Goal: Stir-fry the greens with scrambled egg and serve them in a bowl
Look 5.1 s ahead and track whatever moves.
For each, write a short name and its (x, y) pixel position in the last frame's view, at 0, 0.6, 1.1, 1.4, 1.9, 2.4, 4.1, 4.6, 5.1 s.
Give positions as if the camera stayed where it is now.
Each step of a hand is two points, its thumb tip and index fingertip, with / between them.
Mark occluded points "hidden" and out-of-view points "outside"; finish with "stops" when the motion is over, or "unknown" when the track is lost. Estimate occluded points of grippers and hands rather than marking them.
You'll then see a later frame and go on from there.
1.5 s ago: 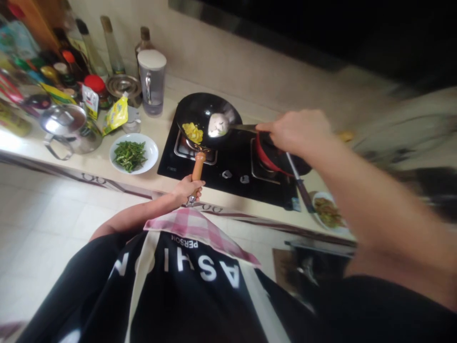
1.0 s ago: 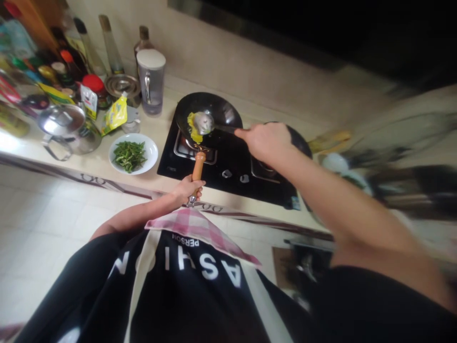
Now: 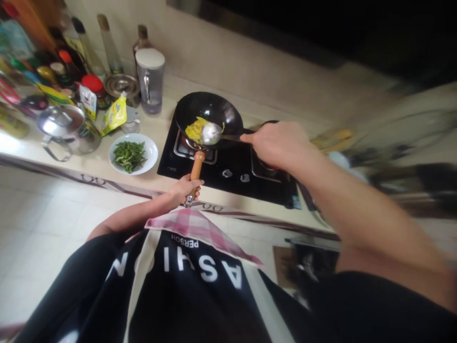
metal spatula with wooden handle: (229, 137) (238, 128) (247, 130) (234, 119) (224, 115) (219, 125) (238, 131) (241, 131) (242, 130)
scrambled egg: (198, 131) (206, 126) (204, 128) (199, 126) (191, 127) (190, 113) (205, 125) stops
right hand: (241, 134)/(237, 138) (242, 131)/(243, 138) (277, 113)/(279, 112) (257, 117)/(256, 112) (248, 114)/(251, 110) (243, 127)/(241, 135) (252, 148)/(249, 147) (256, 151)/(254, 150) (261, 155)/(259, 151)

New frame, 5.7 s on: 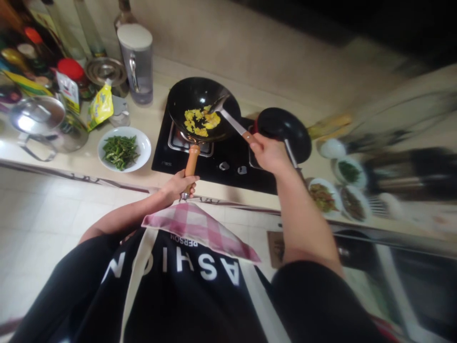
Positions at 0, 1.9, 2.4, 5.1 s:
metal spatula with wooden handle: (233, 122) hidden (233, 108) (224, 124)
white bowl: (124, 150) (124, 147) (125, 150) (175, 73)
chopped greens: (120, 151) (119, 147) (120, 148) (214, 114)
scrambled egg: (201, 120) hidden (184, 116) (206, 100)
left hand: (200, 178)/(194, 176) (129, 168)/(122, 161) (124, 167)/(117, 161) (169, 73)/(165, 49)

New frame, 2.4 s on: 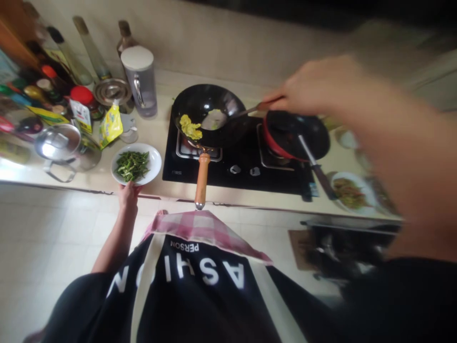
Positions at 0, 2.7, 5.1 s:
metal spatula with wooden handle: (239, 114) (232, 132) (251, 128)
white bowl: (136, 165) (179, 88) (131, 168)
chopped greens: (132, 165) (224, 125) (193, 133)
scrambled egg: (190, 127) (211, 109) (198, 128)
left hand: (136, 181)/(130, 176) (172, 90)/(167, 68) (184, 181)/(184, 184)
right hand: (262, 112)/(265, 103) (254, 156)/(254, 162) (274, 110)/(275, 105)

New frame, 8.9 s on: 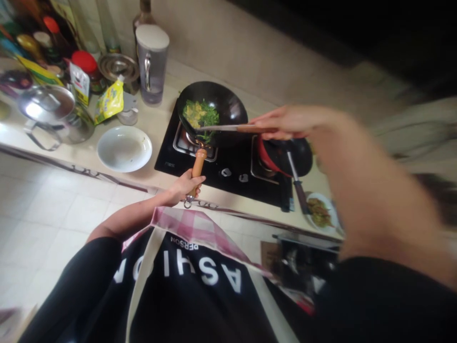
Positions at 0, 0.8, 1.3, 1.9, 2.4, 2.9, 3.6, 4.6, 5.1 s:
metal spatula with wooden handle: (224, 128) (212, 154) (212, 154) (215, 150) (232, 137) (231, 135) (238, 125) (234, 146) (229, 141)
black wok with wooden handle: (212, 113) (204, 131) (204, 128) (205, 127) (212, 118) (213, 114) stops
chopped greens: (204, 116) (203, 136) (203, 136) (203, 136) (202, 126) (206, 122) stops
scrambled egg: (193, 113) hidden hidden (188, 140) (194, 125) (200, 121) (206, 119) stops
left hand: (205, 177)/(199, 175) (217, 187)/(212, 183) (217, 186)/(215, 178) (214, 180)/(208, 180) (205, 180)/(200, 177) (205, 179)/(199, 176) (207, 178)/(199, 175) (203, 179)/(199, 175) (202, 178)/(198, 175)
right hand: (257, 126)/(255, 126) (228, 175)/(234, 176) unknown

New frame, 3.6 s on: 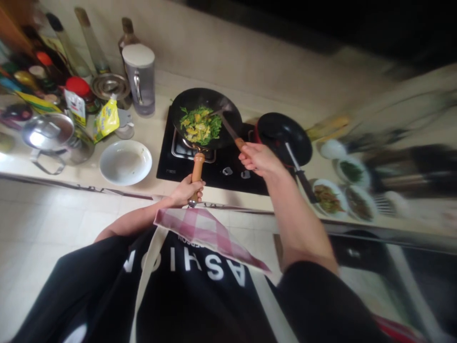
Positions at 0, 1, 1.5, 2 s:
metal spatula with wooden handle: (230, 129) (229, 149) (224, 144) (224, 143)
right hand: (236, 144)/(239, 149) (250, 166)/(250, 164) (239, 156)/(237, 156) (240, 160)/(238, 160)

